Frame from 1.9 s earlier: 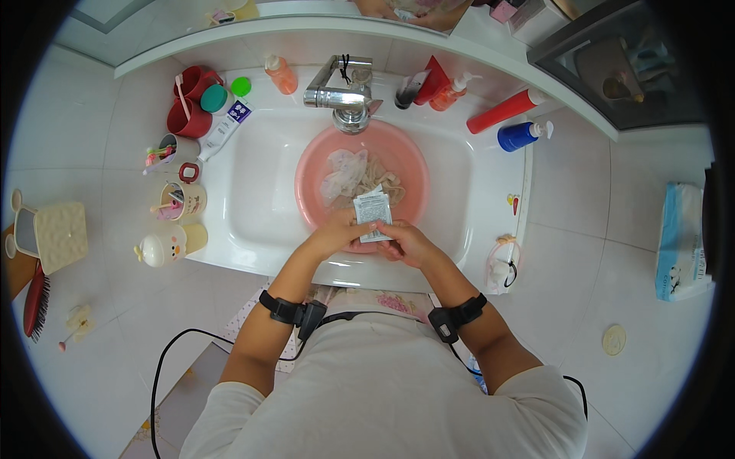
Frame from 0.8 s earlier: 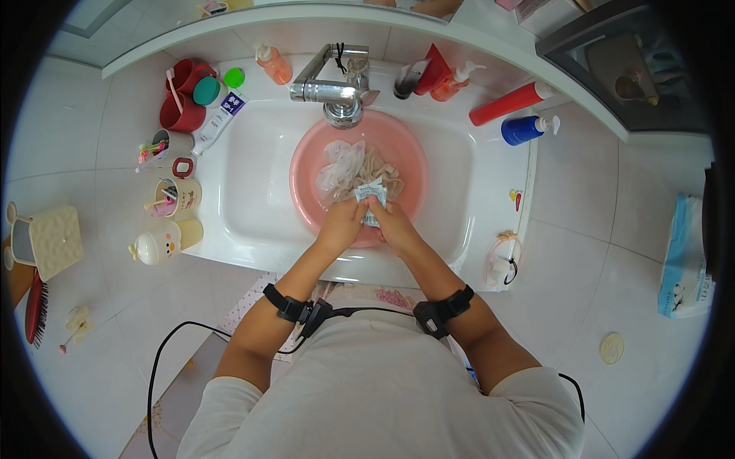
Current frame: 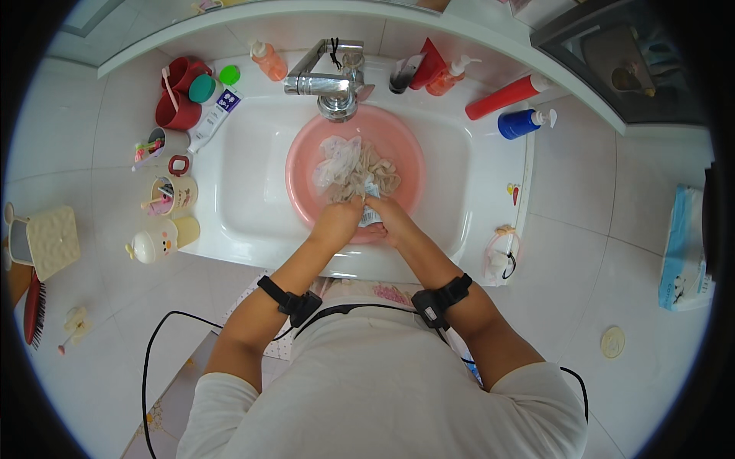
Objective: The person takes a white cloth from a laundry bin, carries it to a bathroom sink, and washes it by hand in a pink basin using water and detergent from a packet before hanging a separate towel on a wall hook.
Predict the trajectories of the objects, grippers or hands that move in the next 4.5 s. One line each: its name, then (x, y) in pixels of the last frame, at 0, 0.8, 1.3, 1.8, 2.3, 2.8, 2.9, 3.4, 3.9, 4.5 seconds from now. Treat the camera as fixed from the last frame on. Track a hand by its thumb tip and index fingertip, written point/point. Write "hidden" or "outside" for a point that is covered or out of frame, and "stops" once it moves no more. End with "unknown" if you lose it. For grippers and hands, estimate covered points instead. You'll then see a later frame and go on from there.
white detergent packet: (371, 203) (371, 207) (371, 216) (366, 219) (369, 205) (363, 196) (366, 194) (368, 205) (360, 198) (362, 201)
left hand: (358, 207)/(352, 209) (371, 221)/(373, 228) (369, 230)/(365, 246) (363, 214)/(371, 224) (365, 196)/(357, 211) (361, 200)/(356, 204) (363, 206)/(366, 210) (361, 228)/(363, 233) (364, 228)/(367, 221) (365, 227)/(361, 238)
right hand: (366, 192)/(360, 201) (377, 211)/(374, 226) (372, 224)/(370, 224) (367, 219)/(361, 223) (369, 192)/(364, 210) (367, 185)/(359, 200) (369, 183)/(361, 194) (373, 211)/(371, 215) (369, 214)/(364, 208) (367, 213)/(369, 220)

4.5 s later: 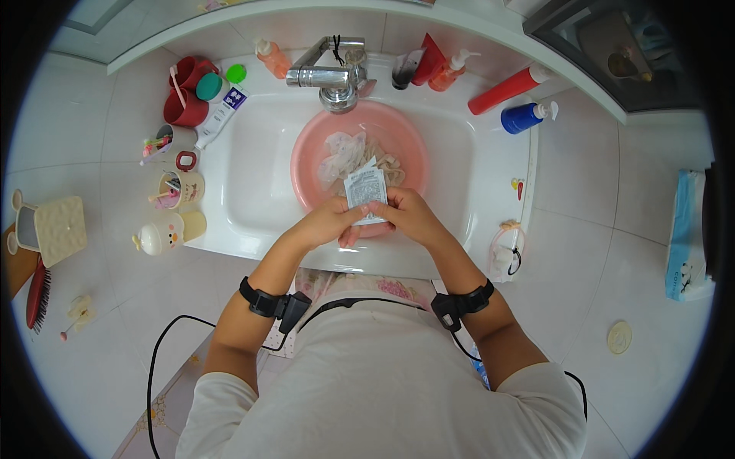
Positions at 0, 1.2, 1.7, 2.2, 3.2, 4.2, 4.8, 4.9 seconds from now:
white detergent packet: (366, 193) (373, 218) (374, 214) (370, 217) (359, 191) (187, 358) (172, 276) hidden
left hand: (369, 219)/(365, 231) (367, 205)/(372, 213) (369, 196)/(357, 206) (364, 194)/(367, 204) (259, 256)/(274, 243) (213, 411)/(213, 403) (175, 395)/(176, 388) (171, 390)/(171, 383)
right hand: (371, 205)/(373, 212) (370, 209)/(367, 210) (371, 190)/(373, 203) (370, 196)/(365, 206) (375, 195)/(373, 184) (196, 351)/(195, 349) (180, 299)/(185, 291) (182, 320)/(186, 311)

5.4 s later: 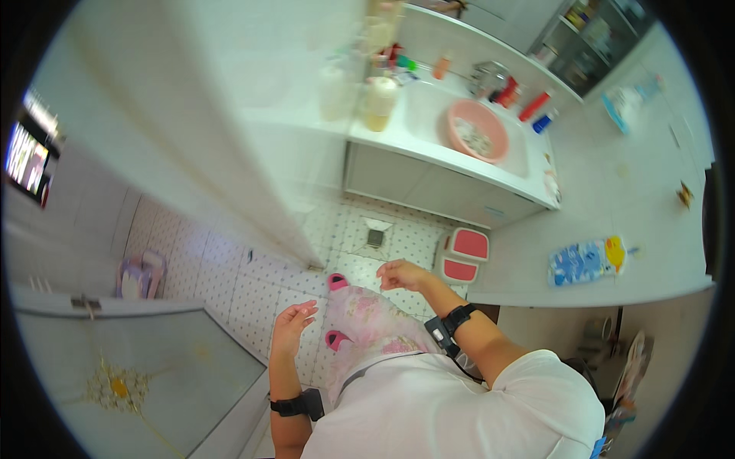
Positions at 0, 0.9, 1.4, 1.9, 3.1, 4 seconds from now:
left hand: (304, 309)/(307, 310) (463, 153)/(466, 146) (454, 152)/(453, 145) (450, 140)/(445, 134) (450, 163)/(451, 162) (448, 151)/(451, 146)
right hand: (387, 269)/(382, 270) (472, 162)/(469, 159) (464, 149)/(463, 142) (471, 143)/(471, 141) (466, 154)/(458, 147) (466, 153)/(461, 143)

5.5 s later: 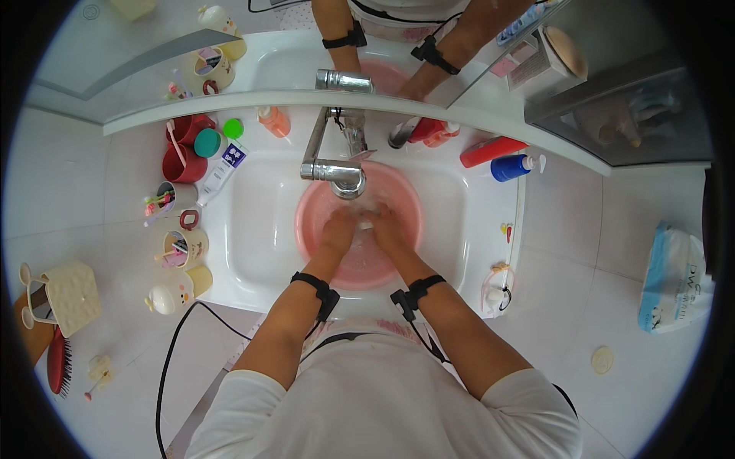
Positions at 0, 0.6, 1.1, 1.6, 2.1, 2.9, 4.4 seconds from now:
pink plastic basin: (358, 224) (358, 224) (358, 224) (358, 224) (358, 224) (358, 224) (312, 324)
white and beige cloth: (363, 220) (357, 219) (363, 229) (353, 220) (357, 219) (363, 221) (328, 303)
left hand: (349, 231)/(351, 220) (343, 234)/(355, 214) (346, 236)/(342, 220) (339, 232)/(345, 217) (349, 236)/(353, 218) (346, 227)/(347, 218) (265, 340)/(258, 324)
right hand: (372, 231)/(366, 209) (375, 235)/(366, 215) (377, 226)/(376, 212) (365, 236)/(361, 221) (376, 243)/(376, 229) (382, 249)/(377, 236) (397, 302)/(393, 281)

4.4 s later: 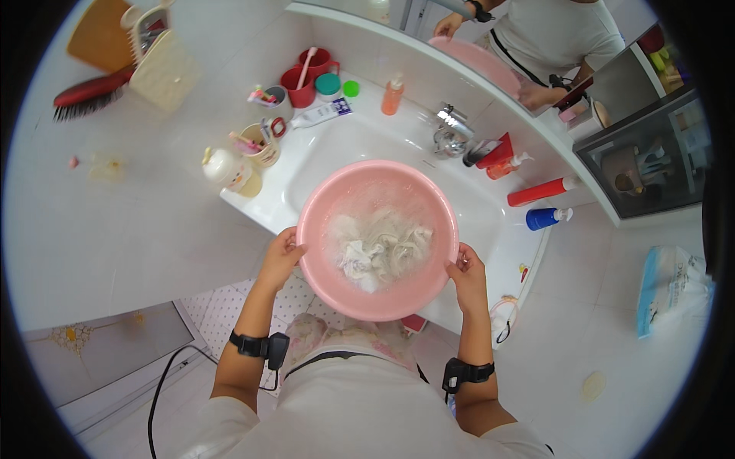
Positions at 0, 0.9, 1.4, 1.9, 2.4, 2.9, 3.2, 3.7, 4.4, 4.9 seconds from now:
pink plastic basin: (378, 240) (280, 323) (292, 278) (286, 263) stops
left hand: (299, 253)/(300, 236) (259, 361)/(256, 352) (280, 353)/(279, 346) (276, 347)/(276, 339) (302, 265)/(309, 254) (390, 178)/(399, 179) (405, 168)/(416, 171) (425, 172)/(437, 177) (431, 183)/(432, 174) (428, 175)/(430, 171)
right hand: (444, 267)/(446, 250) (322, 332)/(322, 329) (318, 289)/(319, 287) (310, 317)/(311, 316) (412, 241)/(408, 238) (452, 175)/(452, 164) (443, 170)/(435, 164) (423, 162)/(416, 161) (445, 176)/(431, 163) (424, 164)/(419, 164)

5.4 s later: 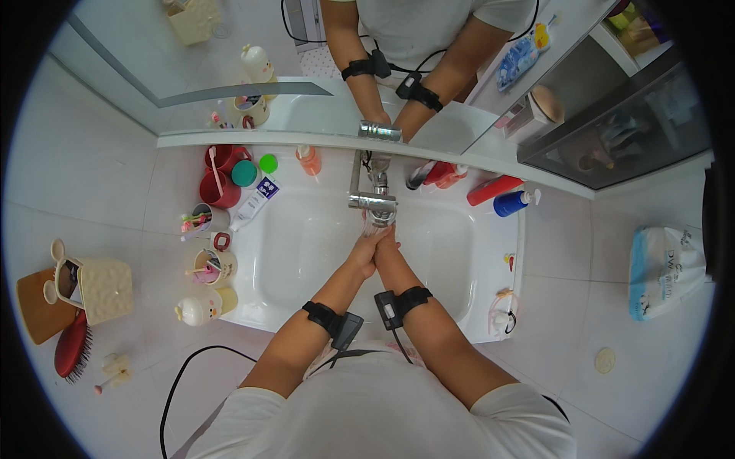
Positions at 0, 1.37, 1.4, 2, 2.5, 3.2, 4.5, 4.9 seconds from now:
mirrored cabinet door: (304, 75) (120, 322) (114, 328) (73, 274) (90, 283) stops
left hand: (385, 229)/(385, 223) (251, 327)/(270, 313) (236, 333)/(256, 317) (163, 380)/(153, 358) (348, 228)/(364, 222) (384, 238)/(387, 233) (328, 243)/(338, 238) (340, 239)/(351, 232)
right hand: (374, 210)/(365, 204) (353, 384)/(316, 386) (342, 392)/(303, 391) (375, 216)/(364, 212) (374, 214)/(368, 221) (366, 222)/(362, 216) (347, 196)/(329, 199) (393, 215)/(378, 212)

